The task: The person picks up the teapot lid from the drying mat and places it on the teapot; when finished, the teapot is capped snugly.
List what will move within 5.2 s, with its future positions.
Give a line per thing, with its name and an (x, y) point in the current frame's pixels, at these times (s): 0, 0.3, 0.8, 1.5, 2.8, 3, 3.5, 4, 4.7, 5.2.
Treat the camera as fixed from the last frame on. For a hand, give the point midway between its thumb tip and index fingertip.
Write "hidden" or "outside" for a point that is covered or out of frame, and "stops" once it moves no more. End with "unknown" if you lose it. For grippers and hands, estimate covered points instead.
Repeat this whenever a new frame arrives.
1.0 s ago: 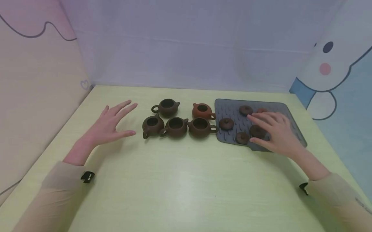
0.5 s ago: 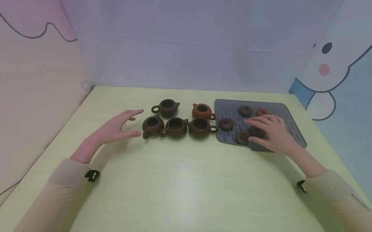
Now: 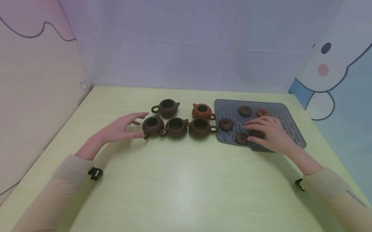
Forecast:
small dark brown teapot lid: (242, 138) (242, 138) (242, 138) (242, 138) (225, 123) (219, 120) (201, 117) (182, 115) (162, 113) (153, 116)
right hand: (246, 134) (245, 137) (246, 138) (243, 137) (228, 121) (222, 118) (202, 114) (183, 112) (163, 111) (154, 114)

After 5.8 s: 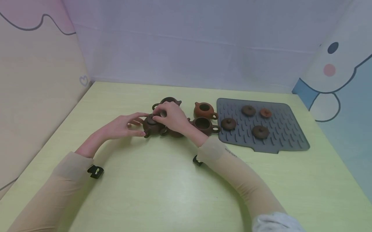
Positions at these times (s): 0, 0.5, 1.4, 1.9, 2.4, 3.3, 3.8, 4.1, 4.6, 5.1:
brown clay teapot lid: (228, 124) (228, 124) (228, 124) (228, 124) (228, 124) (228, 124) (228, 123) (228, 120) (220, 111) (198, 109)
left hand: (146, 124) (146, 124) (157, 120) (168, 121) (172, 123) stops
right hand: (152, 116) (153, 116) (183, 114) (208, 113) (223, 112) (229, 121) (229, 121) (230, 118) (221, 110) (199, 108)

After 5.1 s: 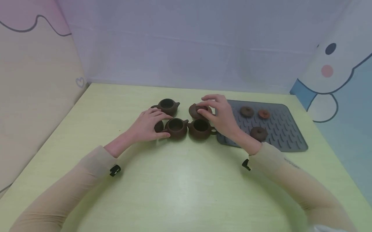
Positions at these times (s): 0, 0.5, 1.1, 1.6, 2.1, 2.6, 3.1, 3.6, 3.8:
brown clay teapot lid: (196, 111) (181, 117) (175, 124) (175, 125) (175, 125) (176, 125) (176, 125) hidden hidden
left hand: (170, 127) (170, 127) (169, 127) (170, 127) (170, 127) (173, 125) (182, 125) (192, 124) (194, 125)
right hand: (197, 109) (181, 114) (174, 120) (173, 122) (174, 122) (179, 121) (196, 121) (216, 119) (224, 119)

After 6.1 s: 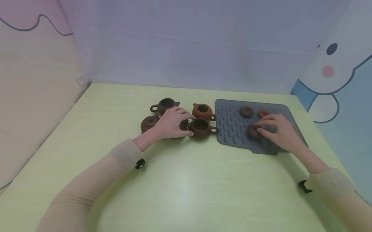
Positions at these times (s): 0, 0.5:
brown clay teapot lid: (254, 131) (244, 126)
right hand: (256, 129) (247, 123)

